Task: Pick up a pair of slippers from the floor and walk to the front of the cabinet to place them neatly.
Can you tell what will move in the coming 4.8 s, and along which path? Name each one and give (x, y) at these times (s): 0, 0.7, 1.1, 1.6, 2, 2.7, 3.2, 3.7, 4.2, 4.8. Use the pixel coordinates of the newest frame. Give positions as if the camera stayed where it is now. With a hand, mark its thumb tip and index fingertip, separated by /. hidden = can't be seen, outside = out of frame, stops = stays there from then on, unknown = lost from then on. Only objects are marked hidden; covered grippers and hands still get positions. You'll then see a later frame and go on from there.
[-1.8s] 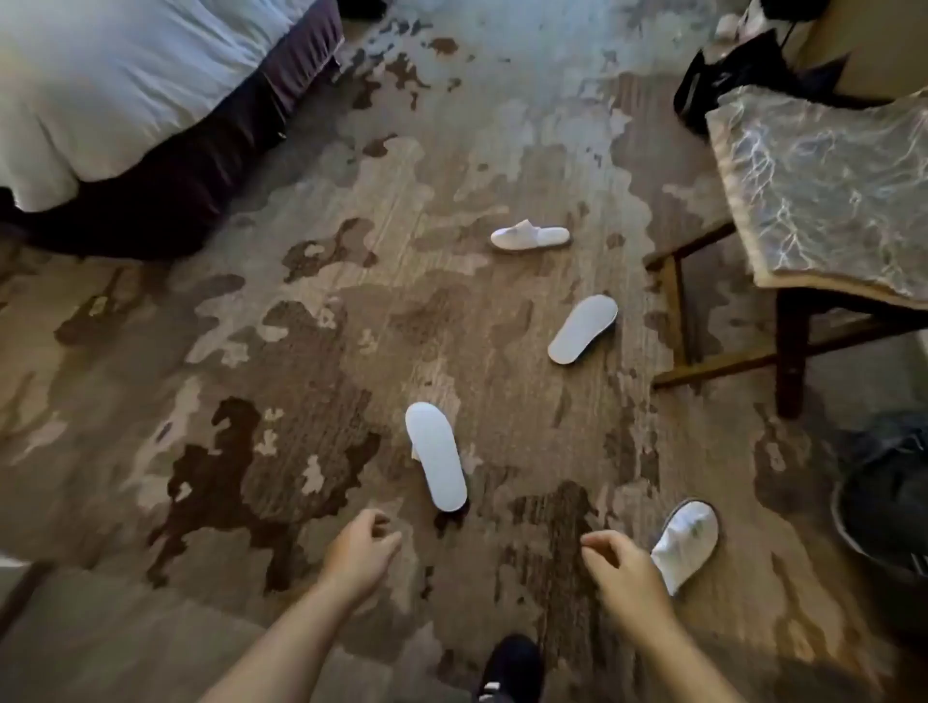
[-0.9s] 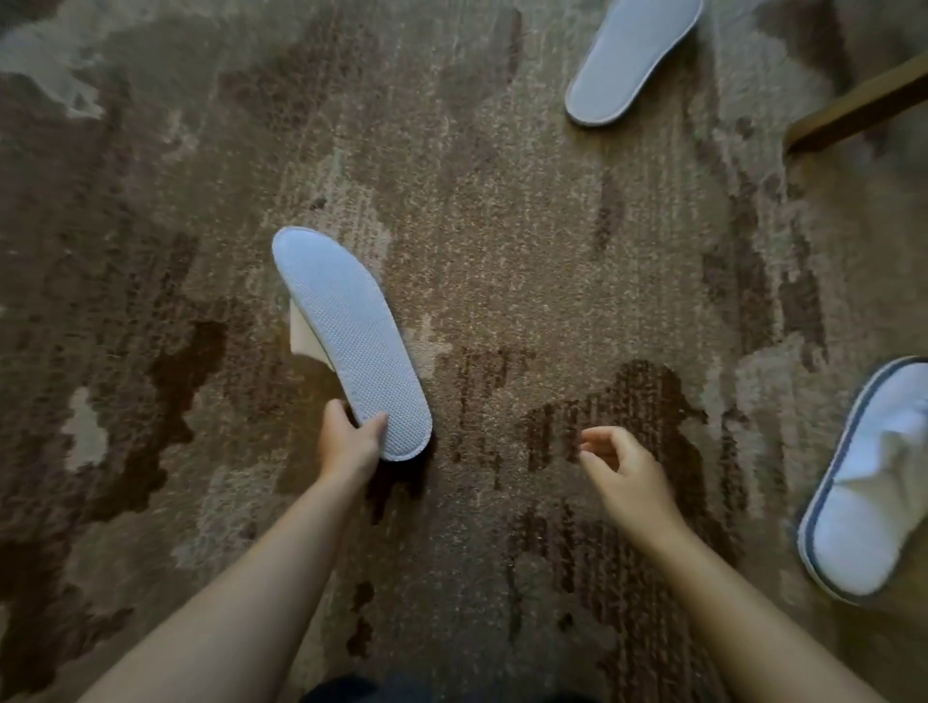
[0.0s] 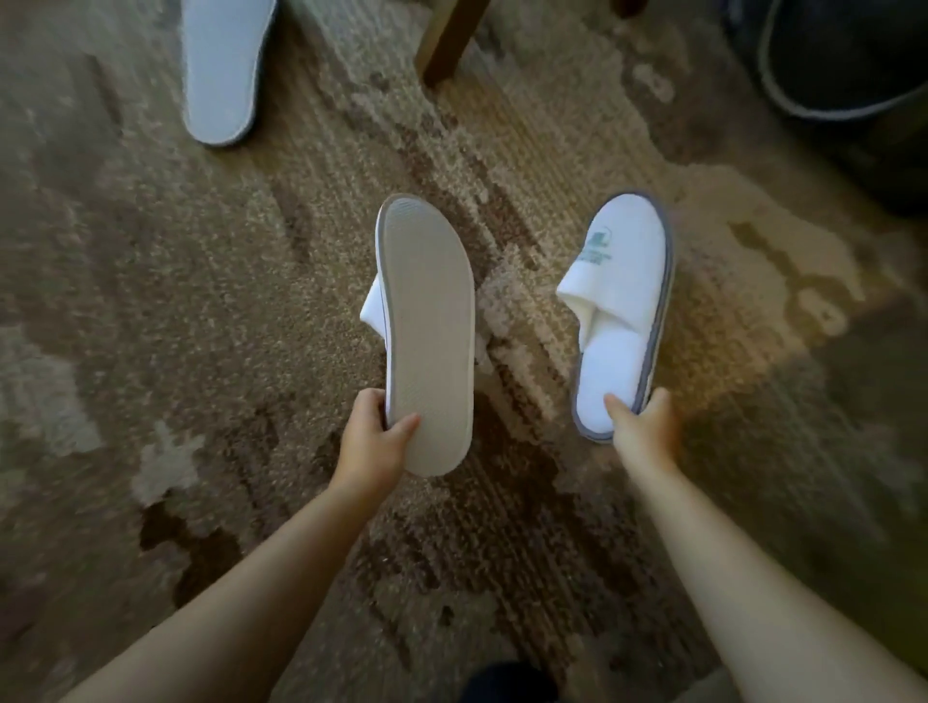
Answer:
white slipper with grey trim: (425, 333) hidden hidden hidden hidden hidden hidden hidden outside outside
white slipper with grey trim: (621, 315) hidden hidden hidden hidden hidden hidden hidden outside outside

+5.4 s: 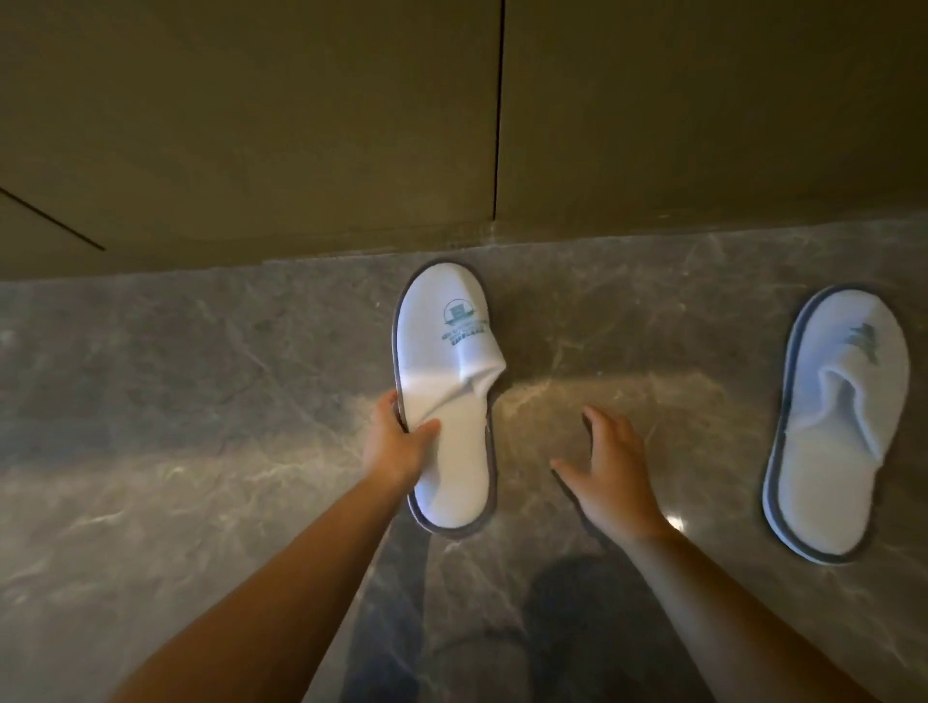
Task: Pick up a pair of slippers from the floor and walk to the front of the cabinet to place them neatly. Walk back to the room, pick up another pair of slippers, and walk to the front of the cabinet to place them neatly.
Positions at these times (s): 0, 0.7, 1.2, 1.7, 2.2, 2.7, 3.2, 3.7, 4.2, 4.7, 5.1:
white slipper with grey trim: (447, 394) (434, 375) stops
white slipper with grey trim: (837, 422) (837, 422) (837, 422) (804, 410) (567, 365) (568, 361) (553, 372) (553, 372) (553, 372) (553, 372) hidden
left hand: (440, 419)/(409, 394) (486, 463)/(412, 383) (481, 476)/(451, 398) (484, 481)/(459, 402) (472, 484)/(458, 406) (471, 489)/(459, 409) (472, 488)/(460, 408) (469, 473)/(452, 407) unknown
right hand: (546, 455)/(580, 400) (539, 476)/(568, 407) (694, 479)/(774, 445) (718, 489)/(806, 473) (537, 471)/(608, 413) (539, 470)/(611, 416) (529, 470)/(603, 415) (544, 444)/(598, 398) unknown

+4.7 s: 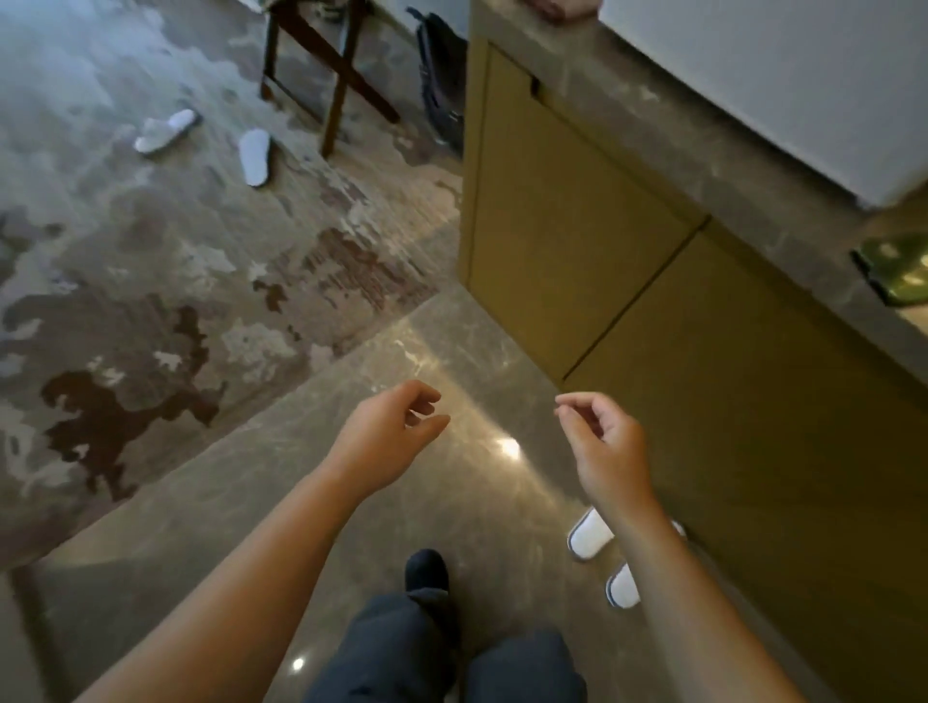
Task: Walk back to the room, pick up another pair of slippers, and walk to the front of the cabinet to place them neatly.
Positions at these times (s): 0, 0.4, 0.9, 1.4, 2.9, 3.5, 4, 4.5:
white slipper with grey trim: (165, 132) (165, 132) (165, 132) (165, 132) (159, 124) (185, 143) (222, 151) (180, 86)
white slipper with grey trim: (255, 157) (255, 157) (255, 157) (255, 157) (255, 157) (255, 157) (261, 166) (202, 90)
left hand: (447, 410)/(441, 389) (267, 205)/(266, 195) (57, 106)/(57, 106) outside (133, 120)/(126, 115) (165, 141)/(154, 139) (197, 144)/(188, 141) (152, 84)/(137, 76)
right hand: (556, 408)/(546, 405) (407, 267)/(393, 266) outside outside (174, 125)/(186, 124) (205, 150)/(217, 144) (249, 174)/(271, 170) (196, 100)/(199, 99)

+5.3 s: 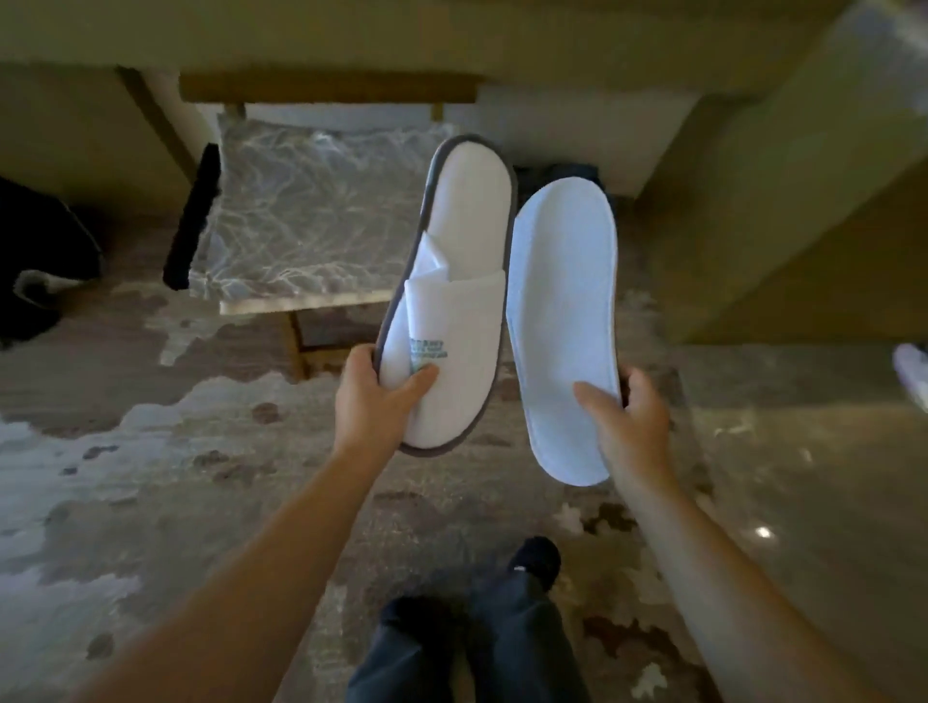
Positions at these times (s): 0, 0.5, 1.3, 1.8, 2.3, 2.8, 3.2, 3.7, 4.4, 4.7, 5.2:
white slipper with grey trim: (447, 294) outside outside outside outside outside outside outside outside outside outside
white slipper with grey trim: (566, 330) outside outside outside outside outside outside outside stops
left hand: (433, 359)/(392, 352) outside outside outside outside outside outside outside outside outside outside
right hand: (574, 378)/(589, 375) outside outside outside outside outside outside outside outside outside outside

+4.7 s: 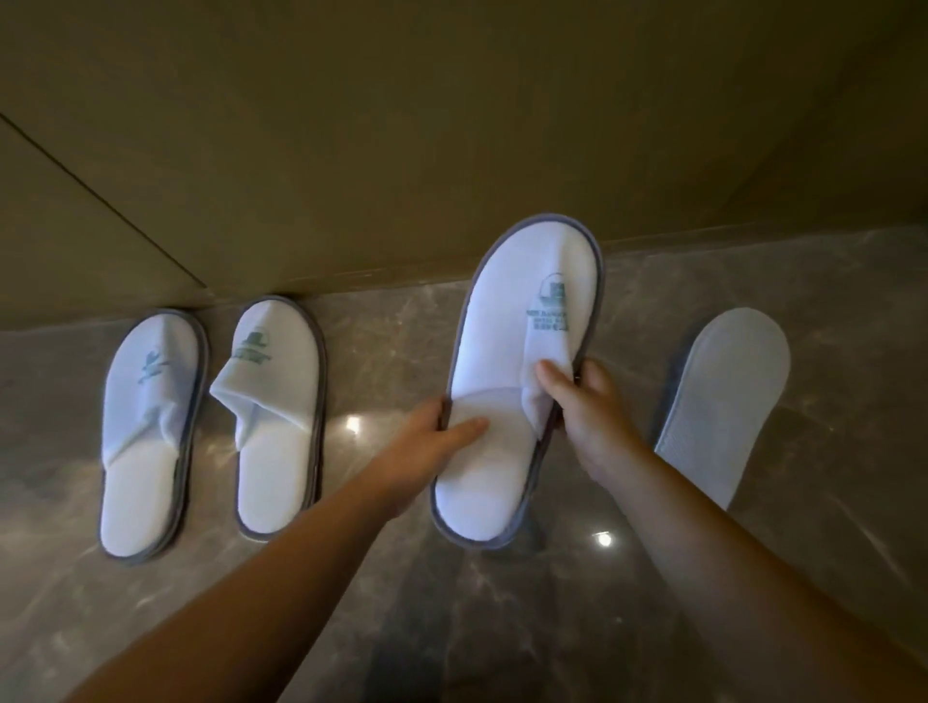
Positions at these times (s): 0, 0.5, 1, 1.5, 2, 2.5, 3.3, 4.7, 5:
white slipper with grey trim: (519, 380) (414, 411) (412, 405) (411, 392) stops
white slipper with grey trim: (721, 415) (721, 415) (721, 415) (721, 415) (721, 415) (721, 415) (718, 403) (576, 362) (572, 368)
left hand: (485, 422)/(481, 409) (406, 429)/(385, 428) (453, 521)/(404, 428) (454, 500)/(411, 426) (454, 467)/(402, 421) (455, 470)/(401, 418) (450, 464)/(432, 414) (448, 476)/(432, 414) (449, 476)/(433, 414)
right hand: (532, 361)/(535, 364) (495, 433)/(522, 393) (485, 466)/(507, 404) (491, 463)/(504, 405) (491, 461)/(504, 408) (491, 460)/(504, 406) (632, 471)/(706, 442) (525, 460)/(543, 433) (528, 453)/(589, 398)

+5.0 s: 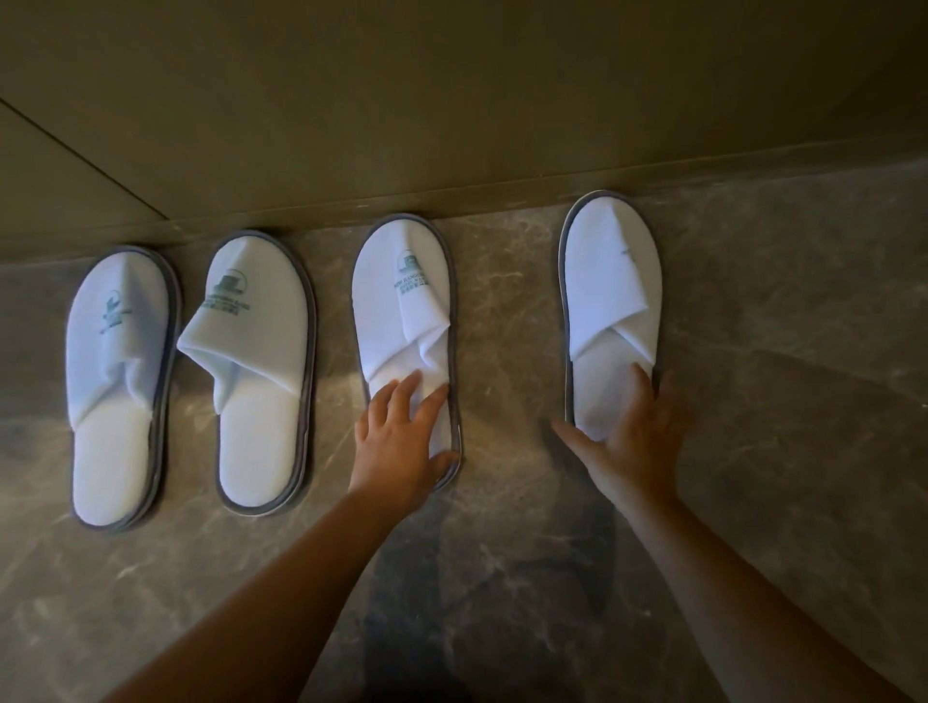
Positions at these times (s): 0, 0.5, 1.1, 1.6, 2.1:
white slipper with grey trim: (610, 326) (561, 346) (539, 337) (547, 335) (547, 335)
right hand: (551, 425)/(629, 363) (537, 454)/(582, 374) (507, 434)/(550, 364) (512, 432)/(557, 363) (509, 432)/(557, 361)

